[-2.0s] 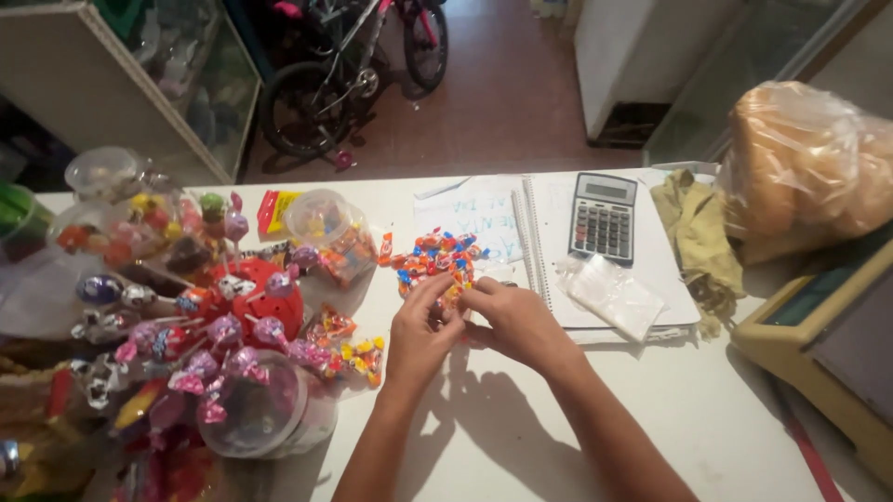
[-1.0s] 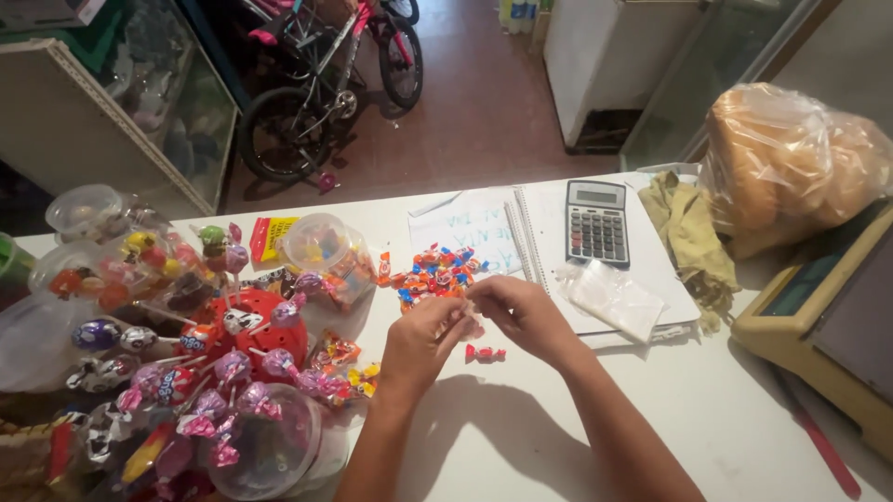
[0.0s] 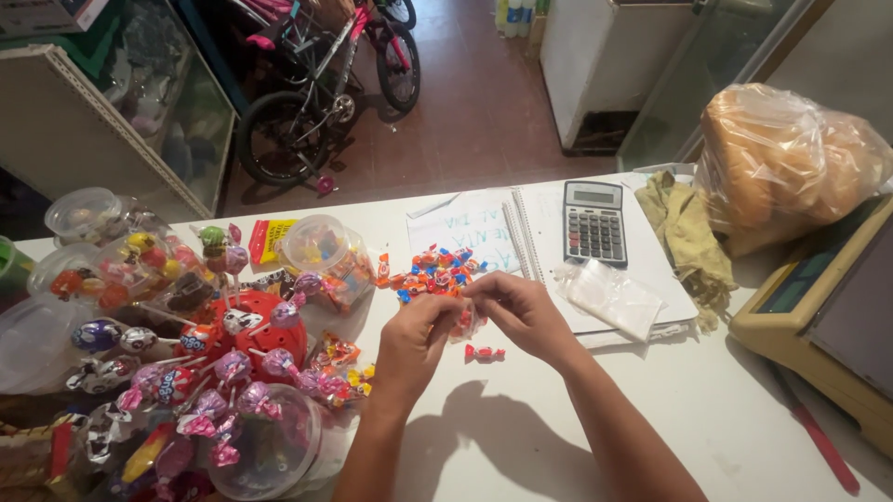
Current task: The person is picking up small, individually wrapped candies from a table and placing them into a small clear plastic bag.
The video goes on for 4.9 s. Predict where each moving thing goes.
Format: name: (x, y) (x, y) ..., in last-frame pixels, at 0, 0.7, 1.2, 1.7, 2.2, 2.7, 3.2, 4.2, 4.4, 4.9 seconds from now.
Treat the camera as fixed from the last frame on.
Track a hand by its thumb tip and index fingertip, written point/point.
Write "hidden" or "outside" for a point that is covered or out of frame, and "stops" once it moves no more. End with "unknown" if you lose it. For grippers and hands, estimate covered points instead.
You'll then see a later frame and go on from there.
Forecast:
small clear plastic bag filled with candies: (463, 322) (466, 320) (463, 331) (459, 347) (464, 339) (462, 352) (473, 346) (472, 367) (469, 358) (461, 337)
left hand: (456, 314)/(467, 308) (457, 315)/(459, 313) (454, 322)/(457, 316) (465, 321)/(462, 316) (457, 310)/(437, 280) (470, 330)/(444, 298) (488, 338)/(495, 314) (466, 352)/(483, 342) (467, 341)/(465, 334) (452, 342)/(434, 308)
right hand: (481, 301)/(464, 295) (483, 295)/(470, 290) (478, 317)/(461, 305) (468, 329)/(451, 326) (477, 317)/(460, 309) (473, 333)/(450, 316) (480, 318)/(467, 312) (471, 334)/(464, 330) (473, 328)/(461, 327) (455, 334)/(451, 324)

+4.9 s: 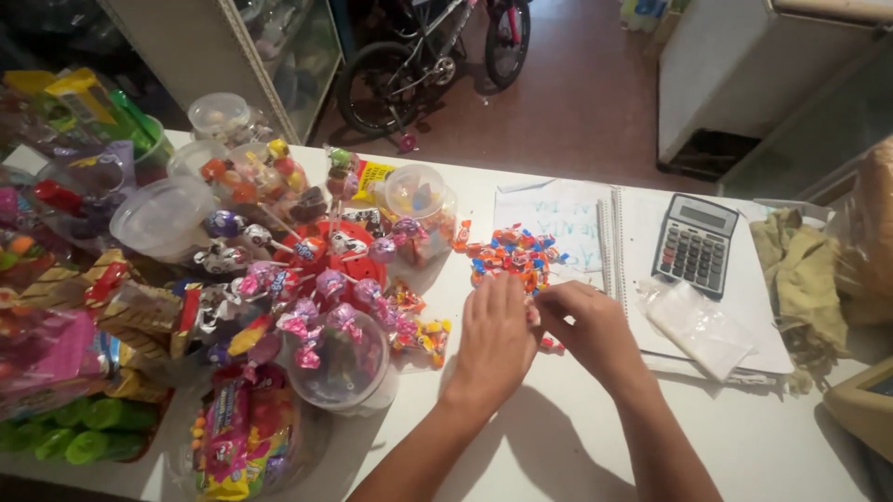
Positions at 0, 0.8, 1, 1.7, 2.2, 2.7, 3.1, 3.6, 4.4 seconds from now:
small clear plastic bag filled with candies: (534, 318) (426, 326) (421, 301) stops
small clear plastic bag: hidden hidden hidden hidden hidden (686, 301) (689, 312) (580, 329) (516, 305)
left hand: (528, 320)/(520, 282) (487, 413)/(486, 403) (488, 412)/(487, 402) (646, 340)/(651, 334) (667, 289)/(662, 287) (680, 288)/(667, 268) (685, 305)/(668, 286) (570, 328)/(568, 314) (500, 294)/(503, 304)
right hand: (535, 313)/(534, 302) (419, 320)/(411, 295) (469, 305)/(468, 286) (669, 322)/(677, 303) (671, 318)/(673, 311) (715, 302)/(690, 299) (753, 316)/(726, 301) (628, 295)/(605, 291) (540, 283)/(536, 289)

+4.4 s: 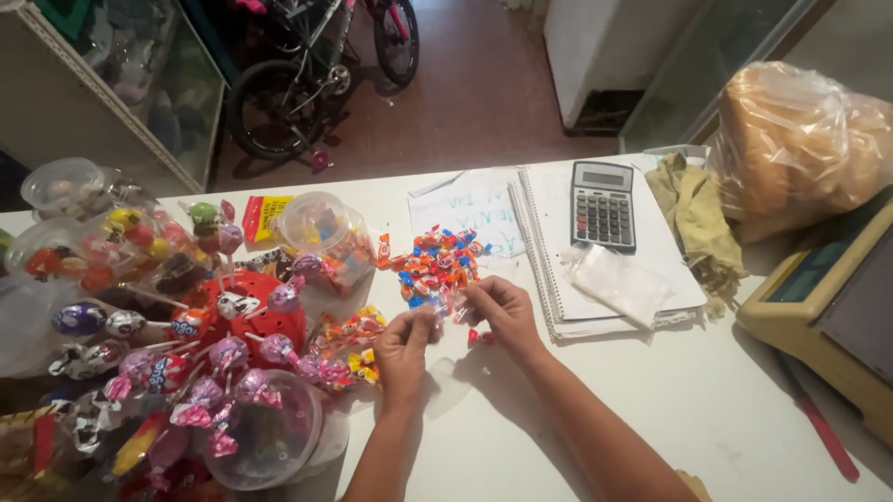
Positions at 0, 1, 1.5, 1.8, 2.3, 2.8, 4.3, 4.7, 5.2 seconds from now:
small clear plastic bag: (448, 315) (430, 340) (431, 305) (433, 315) (440, 329) (441, 337) (433, 336) (438, 327) (435, 315)
red wrapped candy: (480, 337) (480, 337) hidden hidden hidden hidden hidden (479, 343) (486, 319)
left hand: (428, 310)/(435, 318) (441, 315)/(432, 319) (444, 325)/(423, 318) (440, 328)/(426, 322) (438, 330)/(427, 321) (469, 363)/(428, 284) (421, 328)/(431, 315) (429, 331)/(436, 316) (433, 320)/(436, 303)
right hand: (466, 287)/(464, 294) (435, 341)/(429, 318) (451, 322)/(444, 294) (454, 321)/(454, 312) (462, 340)/(432, 329) (447, 333)/(444, 333) (457, 328)/(438, 314) (494, 346)/(495, 331) (500, 323)/(498, 319)

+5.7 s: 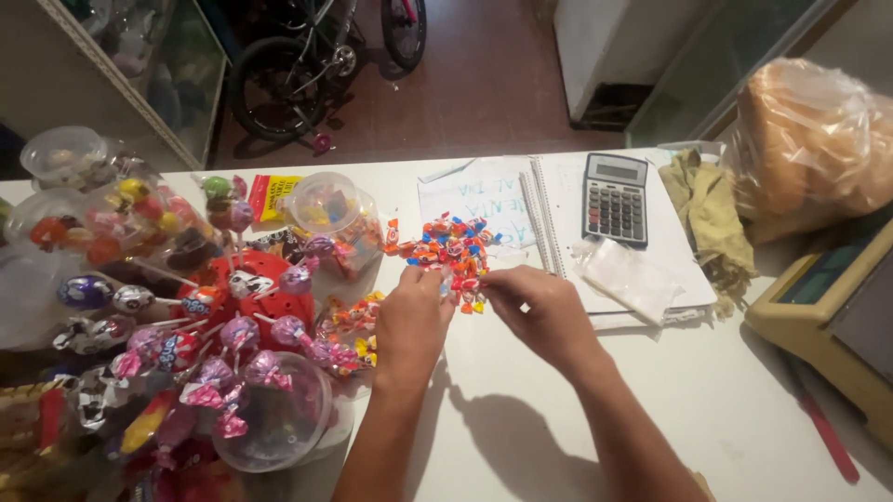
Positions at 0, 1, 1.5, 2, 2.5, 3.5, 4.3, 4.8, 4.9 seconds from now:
small clear plastic bag: (446, 293) (436, 298) (443, 297) (446, 296) (454, 307) stops
yellow-ended wrapped candy: (479, 300) (479, 300) (487, 285) (493, 262) (457, 292) hidden hidden hidden hidden
left hand: (448, 299)/(440, 279) (434, 305)/(431, 280) (438, 309)/(434, 281) (440, 307)/(441, 280) (455, 320)/(466, 299) (451, 315)/(450, 289) (454, 318)/(459, 289) stops
right hand: (491, 293)/(480, 282) (486, 285)/(490, 268) (481, 299)/(488, 279) (507, 273)/(504, 260) (473, 284)/(455, 289) (479, 289)/(487, 279) (483, 306)/(470, 301) (491, 277)/(482, 257) (491, 274)/(483, 254)

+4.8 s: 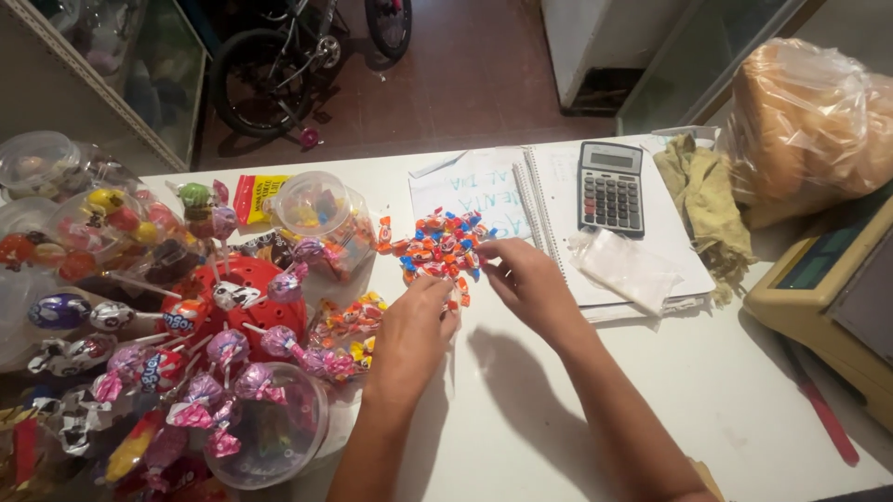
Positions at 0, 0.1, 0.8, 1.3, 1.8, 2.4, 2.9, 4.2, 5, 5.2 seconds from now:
blue-ended wrapped candy: (486, 237) (486, 237) (493, 247) (461, 291) (462, 293) hidden hidden hidden hidden hidden
right hand: (487, 273)/(477, 252) (487, 269)/(478, 249) (488, 263)/(489, 255) (474, 302)/(473, 293) (475, 312)/(477, 301) (497, 276)/(484, 247) (501, 273)/(501, 263) (464, 296)/(466, 282) (488, 309)/(481, 296) (478, 317)/(477, 308)

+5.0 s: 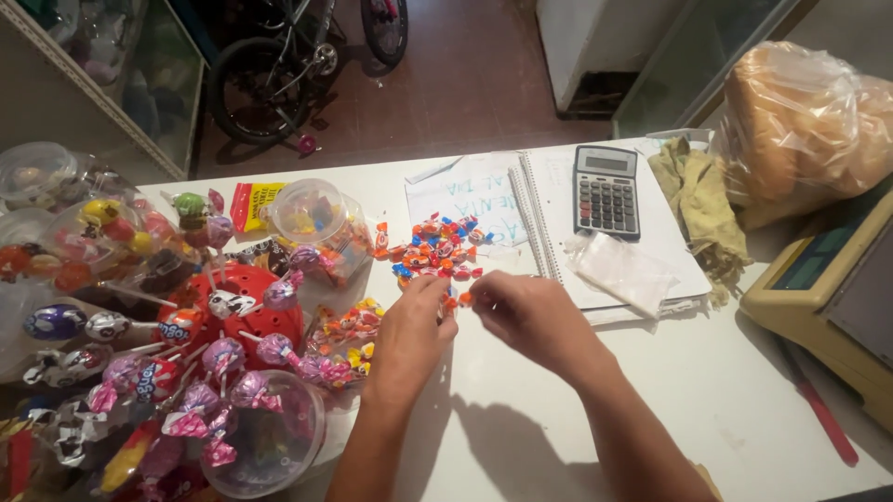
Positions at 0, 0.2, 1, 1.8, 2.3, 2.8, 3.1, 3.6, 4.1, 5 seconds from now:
small clear plastic bag: (446, 311) (453, 314) (457, 308) (453, 305) (454, 307) (444, 291) (423, 299) (338, 300) (353, 317) (353, 317)
left hand: (447, 320)/(447, 281) (456, 323)/(453, 284) (461, 324)/(459, 289) (455, 313)/(457, 276) (453, 313)/(463, 296) (443, 304)/(437, 262) (509, 316)/(469, 291) (576, 454)/(581, 414) (494, 343)/(497, 323) (586, 292)/(593, 274)
right hand: (484, 313)/(477, 300) (475, 321)/(473, 312) (471, 322)/(454, 281) (469, 325)/(459, 310) (466, 319)/(468, 314) (438, 333)/(431, 285) (410, 302)/(427, 310) (325, 312)/(342, 309) (440, 289)/(442, 283) (600, 288)/(598, 261)

